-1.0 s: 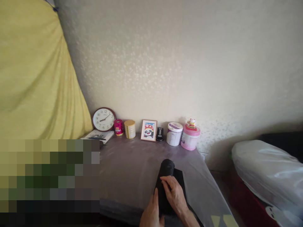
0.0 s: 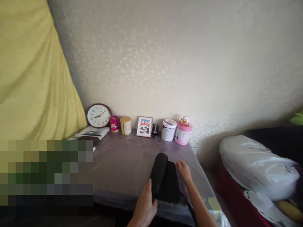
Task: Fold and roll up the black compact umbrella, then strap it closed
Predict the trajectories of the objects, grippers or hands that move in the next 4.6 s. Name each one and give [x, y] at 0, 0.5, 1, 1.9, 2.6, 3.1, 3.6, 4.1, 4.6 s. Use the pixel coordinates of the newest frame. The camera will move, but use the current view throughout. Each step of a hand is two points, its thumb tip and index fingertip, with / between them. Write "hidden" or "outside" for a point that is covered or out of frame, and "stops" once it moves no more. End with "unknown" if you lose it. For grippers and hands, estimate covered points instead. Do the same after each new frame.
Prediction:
right hand: [178, 161]/[175, 162] [174, 170]/[170, 172] [166, 165]/[168, 164] [168, 166]/[168, 166] [161, 161]/[162, 158] unknown

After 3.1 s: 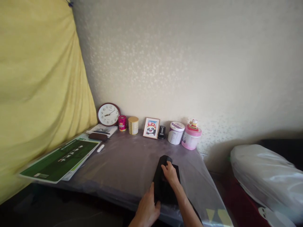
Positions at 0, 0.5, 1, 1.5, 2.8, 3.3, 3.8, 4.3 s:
left hand: [156, 202]/[152, 182] [156, 203]/[152, 183] [155, 203]/[153, 186] [158, 199]/[155, 185] [155, 200]/[157, 180] [153, 210]/[156, 180] stops

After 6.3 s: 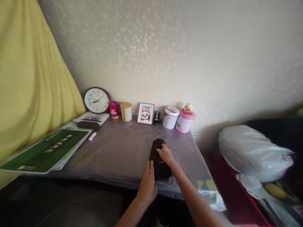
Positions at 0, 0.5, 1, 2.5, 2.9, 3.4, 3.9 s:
left hand: [151, 185]/[152, 162] [152, 185]/[152, 160] [150, 186]/[154, 161] [150, 183]/[149, 162] [151, 185]/[150, 162] [152, 182]/[154, 163] [151, 177]/[155, 163]
right hand: [158, 149]/[159, 146] [156, 150]/[157, 148] [157, 149]/[158, 146] [165, 153]/[163, 145] [169, 155]/[166, 149] [155, 148]/[164, 143] [155, 148]/[162, 141]

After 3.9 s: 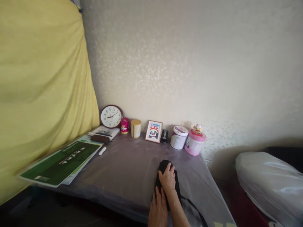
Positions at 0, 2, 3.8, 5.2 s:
black compact umbrella: [166, 185] [172, 185] [173, 190] [172, 191]
right hand: [162, 171]/[170, 163] [175, 171]/[172, 169] [170, 179]/[172, 178] [173, 181]/[171, 180]

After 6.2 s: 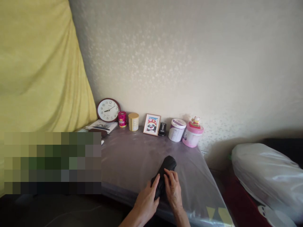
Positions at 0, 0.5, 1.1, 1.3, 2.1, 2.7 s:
left hand: [155, 198]/[159, 174] [154, 197]/[162, 178] [154, 198]/[163, 181] [153, 197]/[159, 179] [147, 204]/[150, 178] [145, 204]/[155, 180]
right hand: [165, 176]/[164, 170] [170, 180]/[169, 179] [166, 174]/[165, 175] [161, 173]/[160, 173] [162, 170]/[158, 166] [175, 177]/[172, 173]

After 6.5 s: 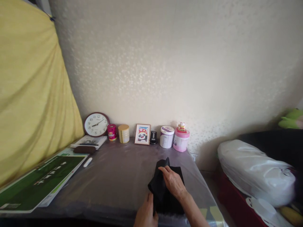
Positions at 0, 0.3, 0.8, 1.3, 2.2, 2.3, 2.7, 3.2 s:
left hand: [151, 215]/[153, 190] [149, 219]/[154, 190] [151, 218]/[155, 198] [155, 208]/[161, 192] [152, 210]/[160, 192] [152, 211]/[160, 192] [155, 225]/[159, 190] outside/[158, 190]
right hand: [165, 174]/[159, 169] [164, 167]/[159, 167] [155, 174]/[153, 175] [155, 175]/[152, 175] [162, 169]/[158, 167] [167, 165]/[165, 162] [185, 184]/[184, 186] [169, 172]/[169, 174]

